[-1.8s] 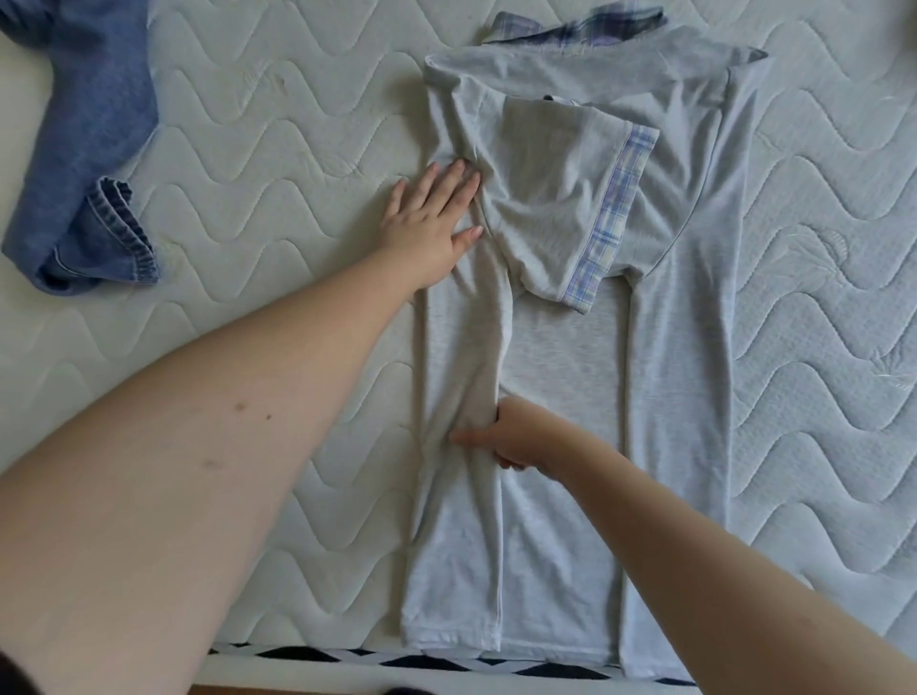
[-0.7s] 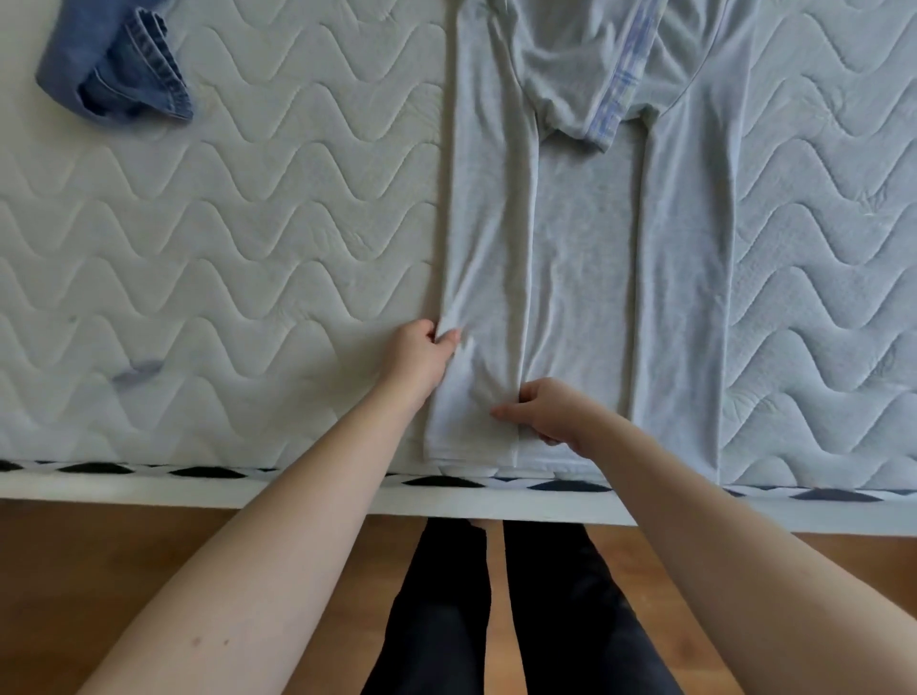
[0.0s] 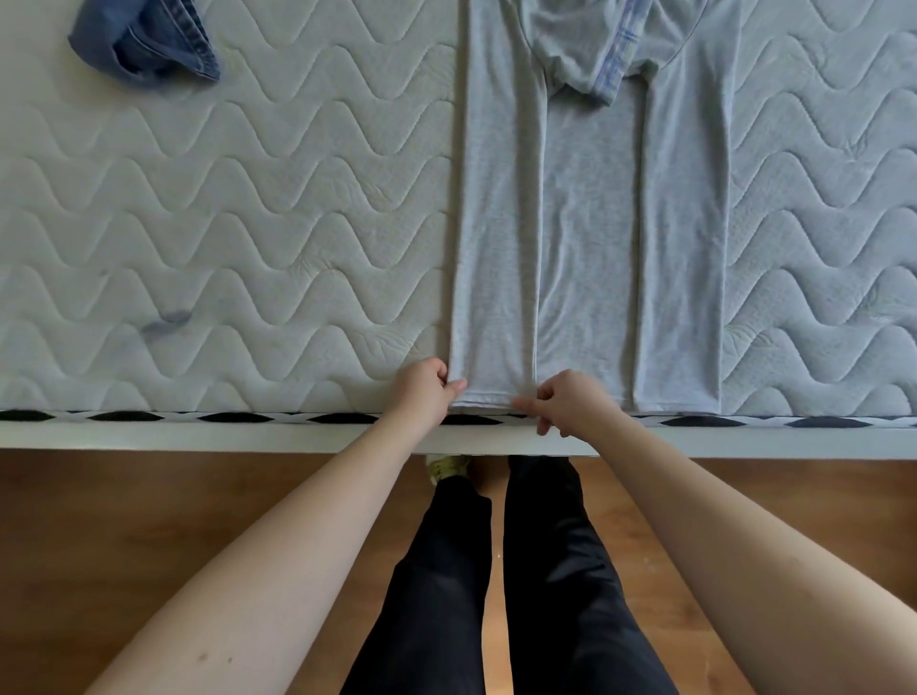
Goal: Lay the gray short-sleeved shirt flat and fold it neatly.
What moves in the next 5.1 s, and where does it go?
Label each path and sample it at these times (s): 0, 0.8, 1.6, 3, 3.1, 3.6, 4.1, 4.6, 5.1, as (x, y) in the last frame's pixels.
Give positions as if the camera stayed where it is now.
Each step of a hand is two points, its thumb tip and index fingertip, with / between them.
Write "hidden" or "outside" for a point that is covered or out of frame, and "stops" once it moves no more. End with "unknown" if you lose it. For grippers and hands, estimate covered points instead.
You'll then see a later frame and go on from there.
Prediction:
gray short-sleeved shirt with plaid collar: (592, 143) (603, 127) (598, 119) (602, 76) (601, 90) (600, 95) (599, 90) (605, 83) (603, 91)
left hand: (463, 377)/(447, 386) (495, 179)/(494, 139) outside (504, 5)/(501, 19) (498, 30)/(496, 34) outside outside outside outside
right hand: (514, 397)/(536, 421) (592, 166)/(588, 175) outside (518, 39)/(510, 28) (536, 64)/(528, 22) (615, 4)/(607, 32) outside (535, 77)/(522, 35) (522, 92)/(506, 71)

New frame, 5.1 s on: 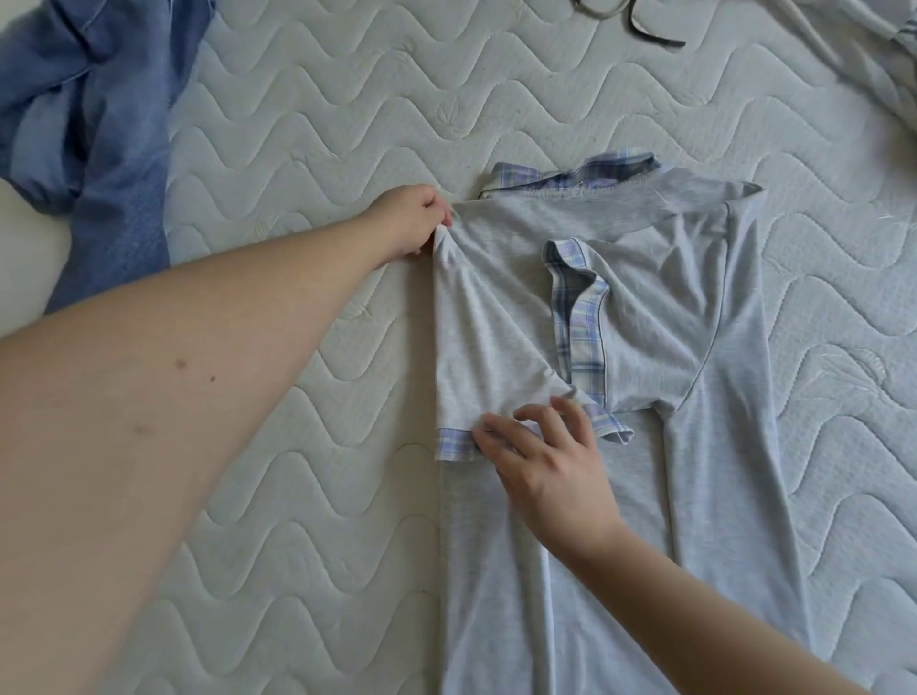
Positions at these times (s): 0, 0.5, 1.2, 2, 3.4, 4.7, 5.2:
gray short-sleeved shirt with plaid collar: (609, 459) (605, 467) (608, 488) (619, 484) (625, 478) (627, 493) (610, 484)
left hand: (439, 212)/(450, 222) (466, 319)/(416, 294) (502, 320)/(494, 290) (724, 328)/(698, 270) (745, 216)/(769, 231) (703, 287)/(679, 274) (647, 416)/(606, 374)
right hand: (507, 446)/(485, 428) (589, 443)/(572, 382) (626, 463)/(609, 405) (727, 381)/(710, 334) (724, 396)/(747, 397) (719, 437)/(722, 456) (750, 418)/(708, 447)

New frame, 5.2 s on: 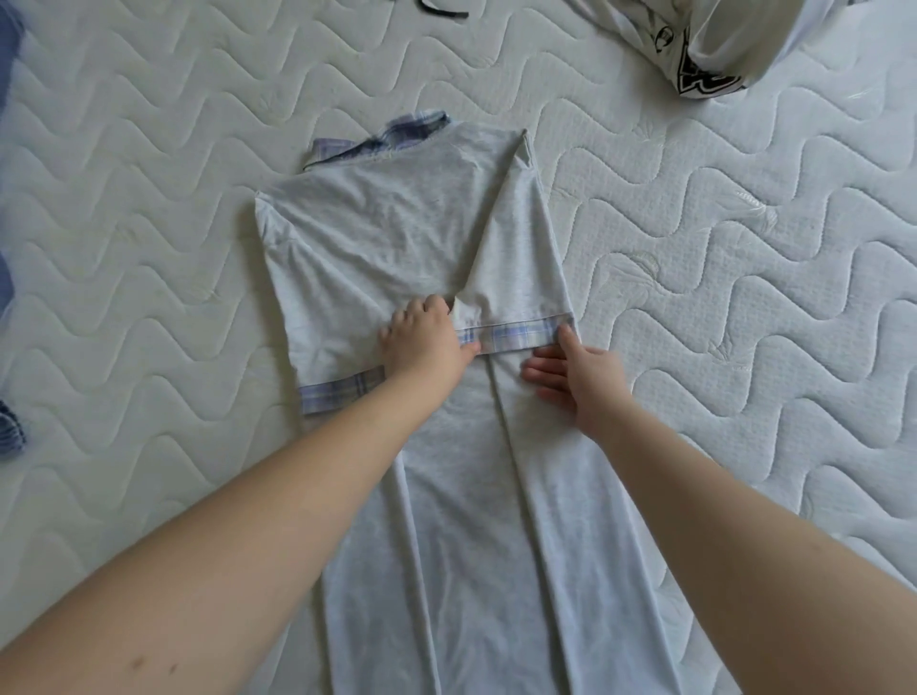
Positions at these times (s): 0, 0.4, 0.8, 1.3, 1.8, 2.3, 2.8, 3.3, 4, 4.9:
gray short-sleeved shirt with plaid collar: (447, 401) (451, 409) (455, 412) (450, 420) (450, 420) (448, 472) (449, 472) (446, 508) outside outside
left hand: (477, 339)/(439, 311) (500, 367)/(484, 302) (498, 366)/(488, 303) (486, 462)/(471, 402) (505, 644)/(479, 579) outside outside outside outside outside
right hand: (555, 323)/(532, 356) (595, 328)/(575, 348) (534, 370)/(543, 319) (531, 466)/(533, 411) (543, 649)/(547, 585) outside/(584, 689) outside/(604, 665) outside outside outside

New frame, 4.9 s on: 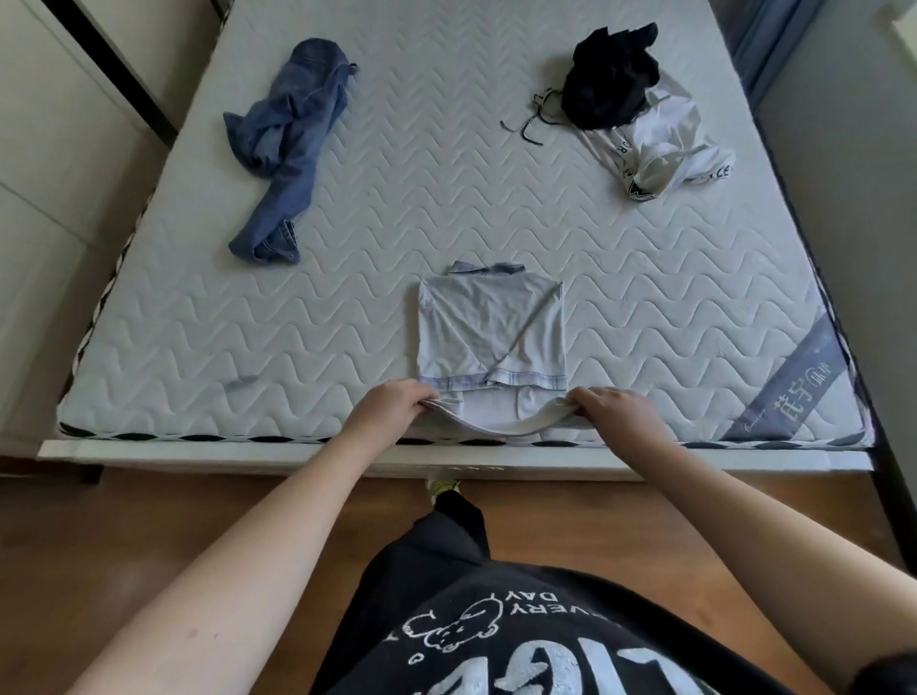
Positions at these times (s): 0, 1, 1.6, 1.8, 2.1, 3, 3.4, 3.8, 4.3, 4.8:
gray short-sleeved shirt with plaid collar: (491, 358) (489, 315) (490, 342) (491, 342) (493, 343) (496, 300) (515, 165) (501, 239) (502, 280) (502, 279)
left hand: (421, 404)/(435, 395) (440, 267)/(445, 268) (439, 271)/(446, 271) (441, 270)/(444, 270) (443, 264)/(444, 266) (458, 247)/(457, 238) (454, 144)/(463, 130) (448, 270)/(461, 262) (445, 357)/(455, 340) (491, 346)/(490, 331)
right hand: (601, 412)/(575, 397) (542, 262)/(538, 262) (532, 270)/(529, 272) (536, 271)/(534, 273) (537, 264)/(538, 269) (542, 249)/(549, 238) (574, 153)/(577, 138) (556, 265)/(557, 257) (552, 352)/(548, 338) (537, 330)/(535, 326)

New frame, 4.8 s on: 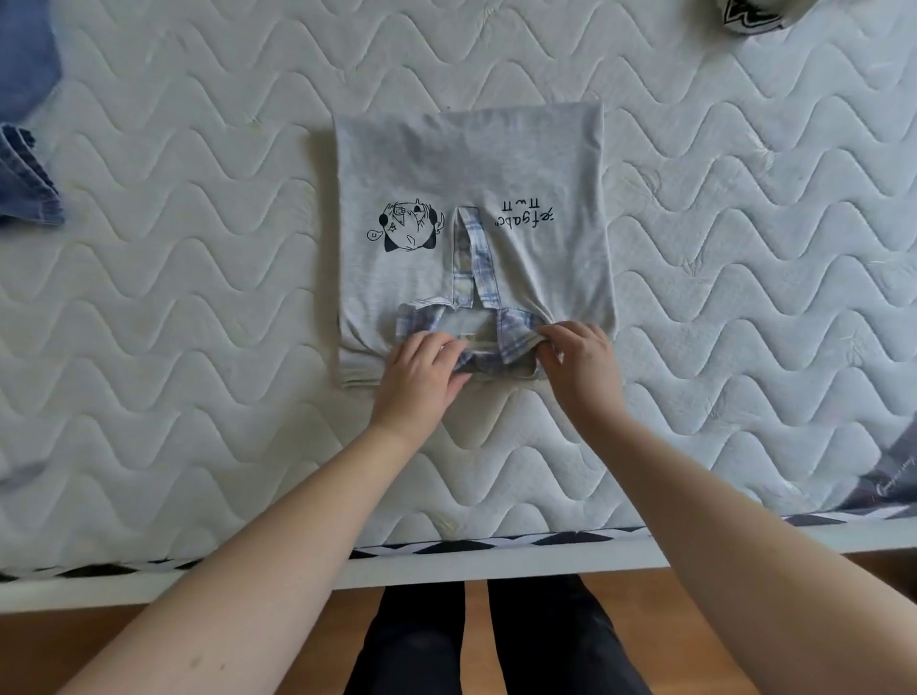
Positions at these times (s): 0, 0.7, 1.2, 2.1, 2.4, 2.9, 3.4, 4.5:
left hand: (459, 382)/(456, 352) (464, 365)/(484, 356) (475, 347)/(480, 341) (509, 354)/(526, 334) (532, 371)/(549, 352) (498, 362)/(513, 368) (413, 323)/(417, 293) (455, 286)/(462, 277)
right hand: (543, 346)/(538, 335) (588, 310)/(575, 319) (595, 304)/(583, 313) (597, 289)/(576, 295) (595, 273)/(586, 282) (546, 290)/(538, 296) (514, 306)/(510, 320) (507, 286)/(513, 276)

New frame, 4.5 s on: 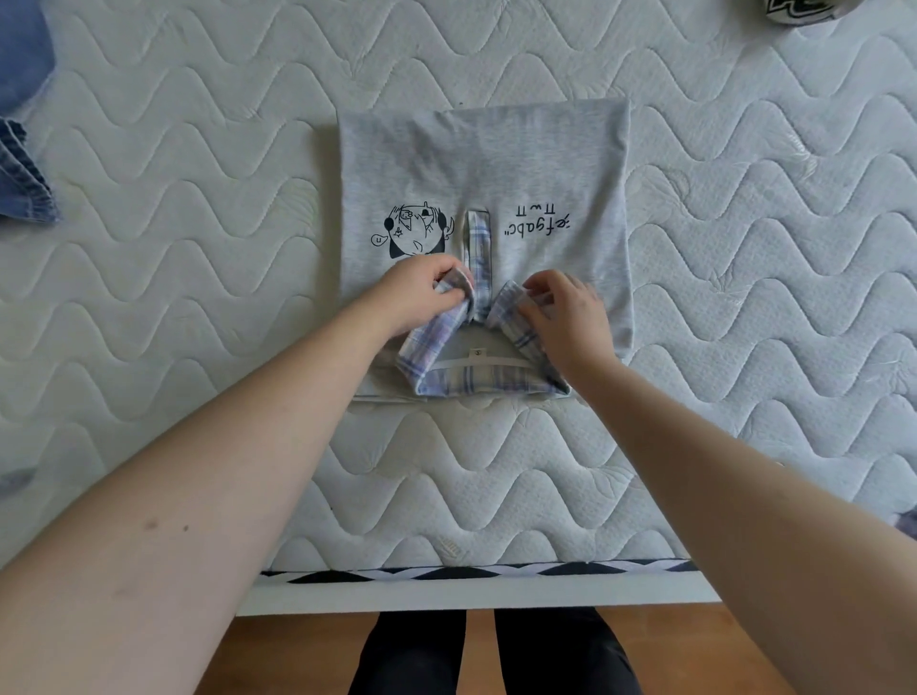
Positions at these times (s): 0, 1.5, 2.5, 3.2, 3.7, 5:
gray short-sleeved shirt with plaid collar: (486, 248) (482, 247) (484, 248) (512, 298) (580, 326) (649, 344)
left hand: (464, 297)/(472, 287) (427, 374)/(441, 335) (363, 336)/(348, 348) (418, 412)/(414, 413) (577, 483)/(575, 484) (789, 315)/(778, 286)
right hand: (520, 298)/(526, 287) (544, 370)/(543, 346) (596, 328)/(610, 348) (648, 369)/(658, 389) (760, 330)/(766, 331) (632, 495)/(651, 517)

